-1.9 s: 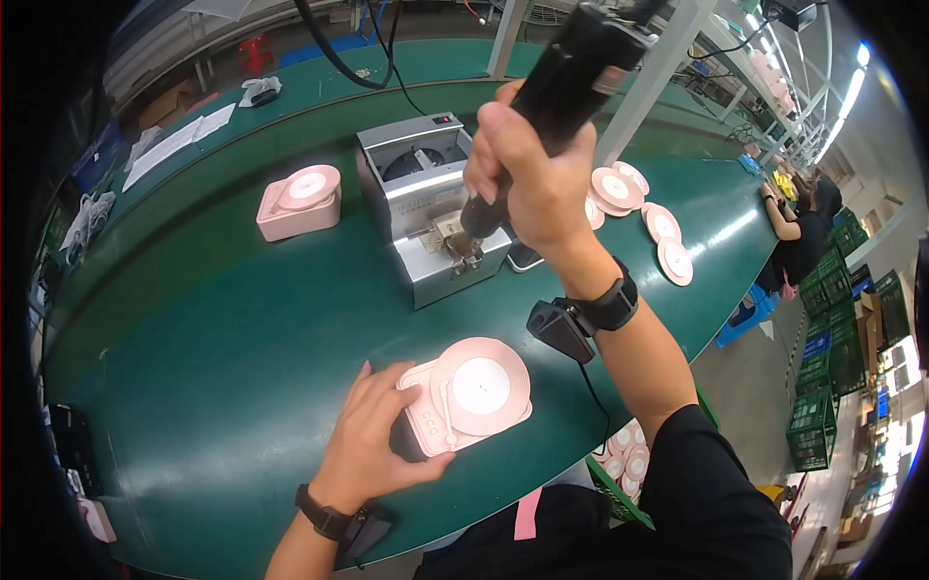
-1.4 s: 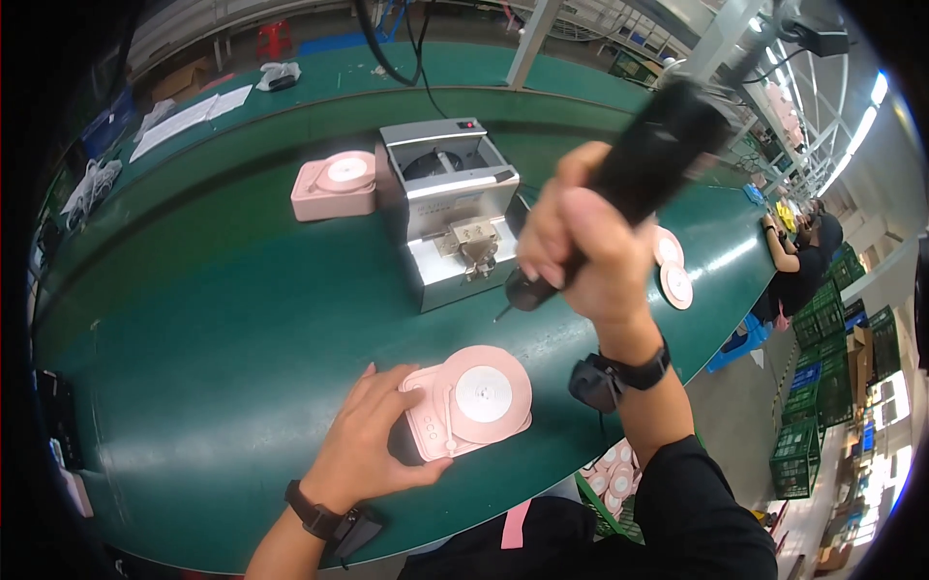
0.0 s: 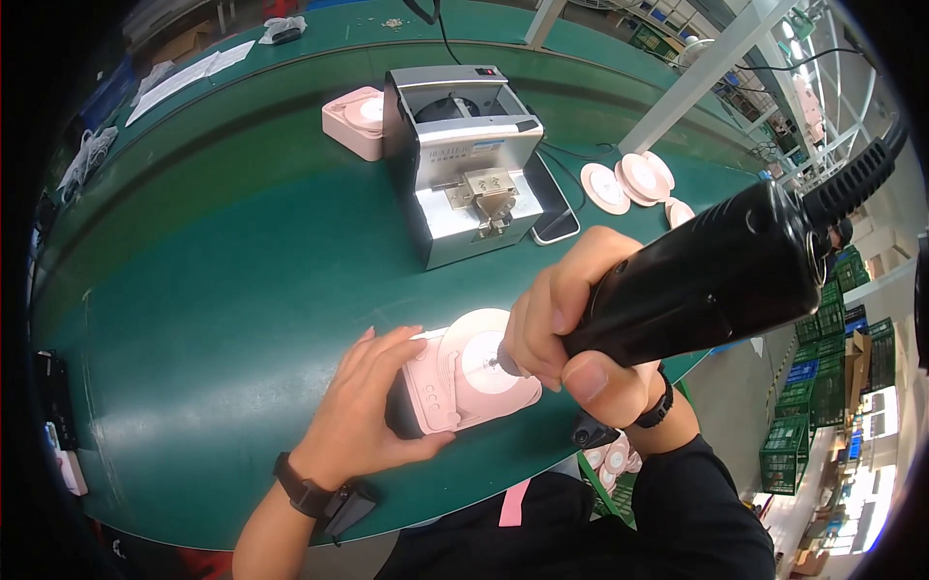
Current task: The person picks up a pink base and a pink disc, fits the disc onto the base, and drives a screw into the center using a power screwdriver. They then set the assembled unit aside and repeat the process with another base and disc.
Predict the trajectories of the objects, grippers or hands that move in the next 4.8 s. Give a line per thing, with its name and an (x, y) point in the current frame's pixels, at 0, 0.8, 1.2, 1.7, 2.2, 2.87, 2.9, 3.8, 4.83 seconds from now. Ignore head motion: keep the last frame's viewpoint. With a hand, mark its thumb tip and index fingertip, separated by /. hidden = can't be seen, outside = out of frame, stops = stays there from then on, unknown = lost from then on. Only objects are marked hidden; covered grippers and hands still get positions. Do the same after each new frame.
black power screwdriver: (679, 287) (664, 218) (680, 236) stops
pink base with disc: (464, 374) (471, 374) (476, 367) (473, 373) (367, 286) (318, 114) stops
left hand: (442, 436)/(423, 347) (444, 435)/(426, 352) (434, 438)/(418, 347) (411, 427)/(399, 338) (247, 376)/(211, 313) (271, 315)/(263, 291) (270, 314)/(263, 290) (270, 304)/(283, 265) (273, 341)/(273, 331)
right hand: (546, 382)/(566, 300) (607, 219)/(617, 215) (619, 301)/(649, 288) (512, 346)/(508, 321) (510, 323)/(506, 319) (513, 328)/(510, 324) (513, 329)/(510, 324) (603, 314)/(610, 298) (693, 237)/(703, 239)

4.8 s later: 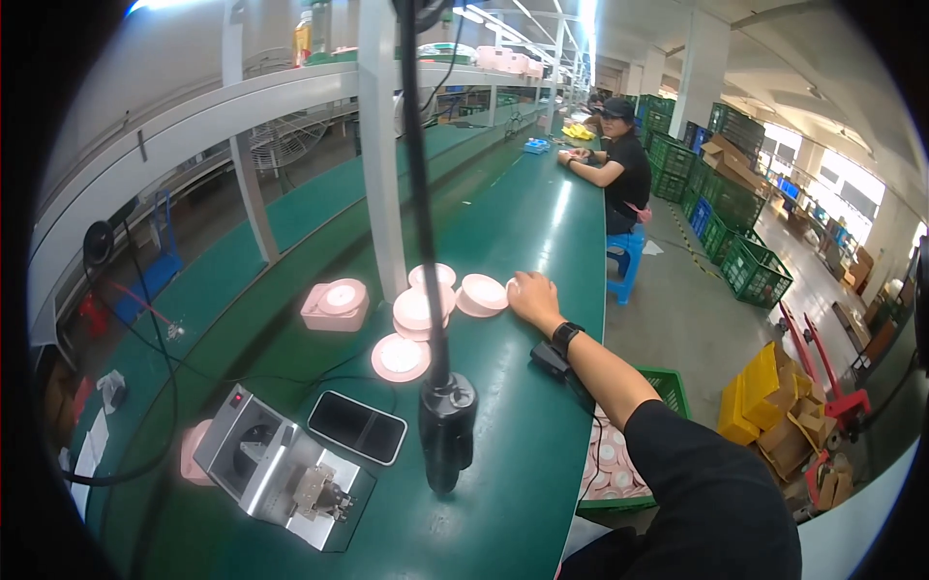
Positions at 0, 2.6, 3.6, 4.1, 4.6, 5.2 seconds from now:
pink disc with white center: (515, 289) (507, 290) (583, 328) (479, 567) outside outside
right hand: (508, 286)/(518, 274) (513, 290)/(518, 281) (591, 305)/(575, 303) (503, 524)/(473, 503) outside (498, 517)/(502, 491)

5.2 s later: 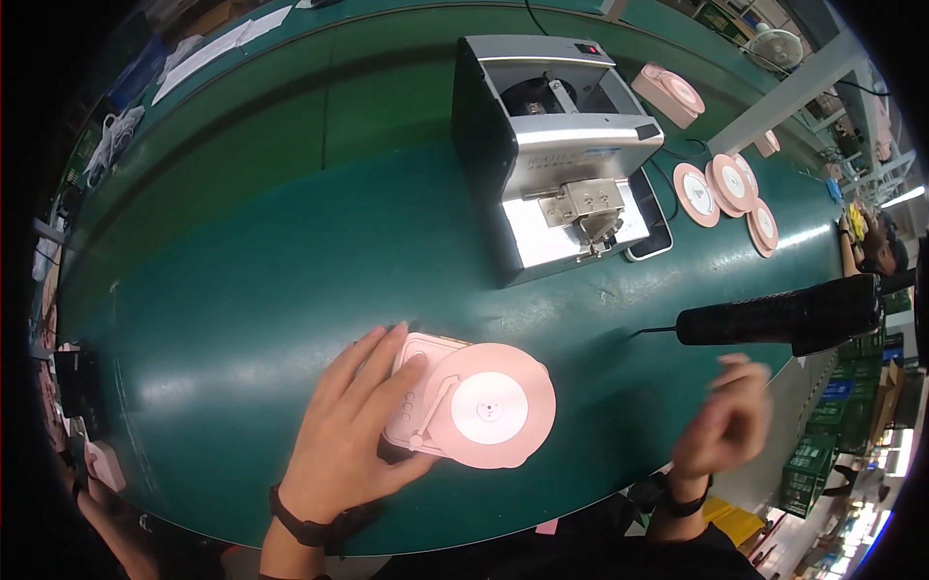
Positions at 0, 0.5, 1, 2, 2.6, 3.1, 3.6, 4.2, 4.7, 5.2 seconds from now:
black power screwdriver: (781, 318) (808, 296) (835, 179) (760, 469) (819, 424) (790, 273) (787, 289) (786, 314) (803, 476) (764, 474)
pink base: (440, 399) (455, 391) (463, 384) (466, 397) (473, 396) (469, 399) (458, 404) (477, 398) (536, 427) (529, 430)
pink disc with white center: (491, 406) (502, 394) (508, 387) (519, 395) (526, 393) (524, 396) (514, 405) (530, 389) (589, 418) (585, 421)
left hand: (431, 446)/(428, 365) (444, 439)/(431, 361) (454, 434)/(416, 331) (463, 448)/(451, 356) (466, 448)/(460, 356) (467, 448)/(463, 361) (460, 460)/(458, 369) (482, 453)/(460, 361) (500, 482)/(519, 403) (500, 484)/(519, 405)
right hand: (700, 411)/(720, 393) (845, 331)/(794, 253) (891, 205)/(753, 132) outside/(655, 461) unknown

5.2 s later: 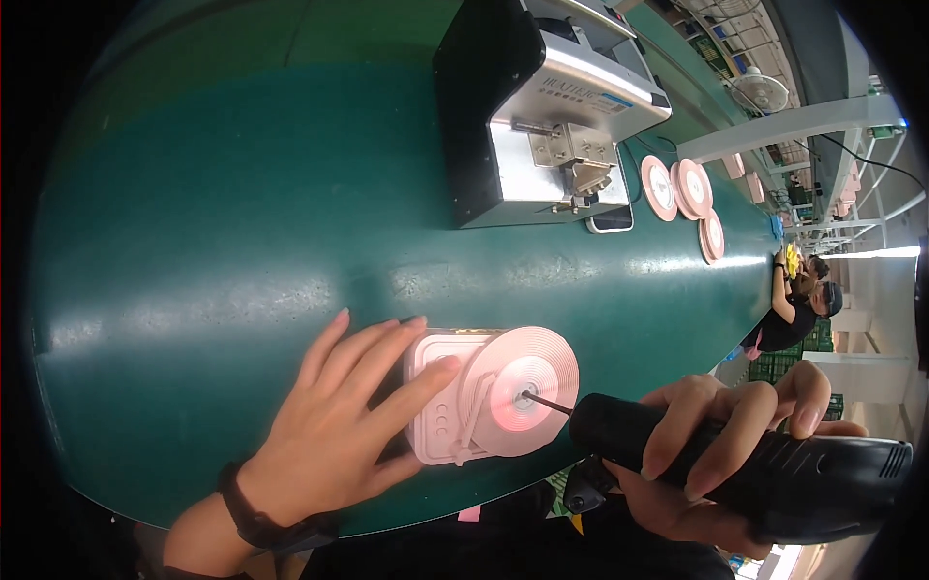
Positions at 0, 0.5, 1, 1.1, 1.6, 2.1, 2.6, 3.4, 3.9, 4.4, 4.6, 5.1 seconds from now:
black power screwdriver: (740, 461) (739, 455) (733, 459) (731, 459) (732, 460) (733, 466) (740, 454) (782, 440) (749, 285) (742, 334) stops
pink base: (459, 396) (459, 395) (459, 393) (459, 393) (458, 392) (460, 392) (464, 392) (459, 392) (454, 387) (413, 394) (384, 354) (373, 357)
pink disc with white center: (523, 391) (524, 390) (525, 389) (525, 389) (523, 388) (524, 388) (526, 388) (521, 388) (511, 384) (543, 380) (499, 332) (476, 336)
right hand: (755, 565)/(859, 388) (728, 575)/(847, 392) outside/(875, 405) outside/(875, 401) outside/(876, 400) outside/(815, 425) (761, 564)/(853, 386) (812, 529)/(880, 405) (743, 285)/(756, 218) (514, 438)/(541, 349) (503, 429)/(512, 303) (477, 409)/(485, 286)

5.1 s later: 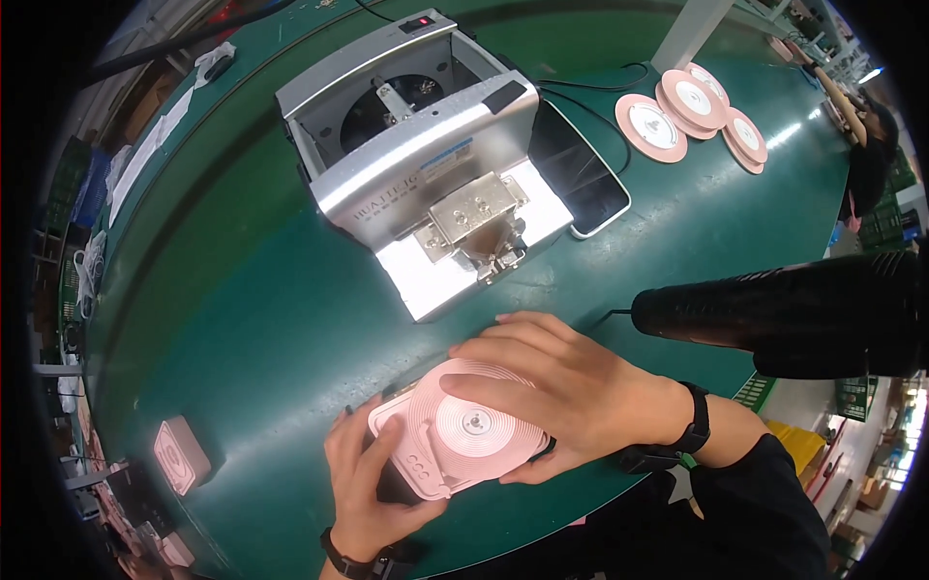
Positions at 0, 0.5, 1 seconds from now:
right hand: (511, 470)/(454, 383) (508, 472)/(465, 355) (509, 460)/(467, 358)

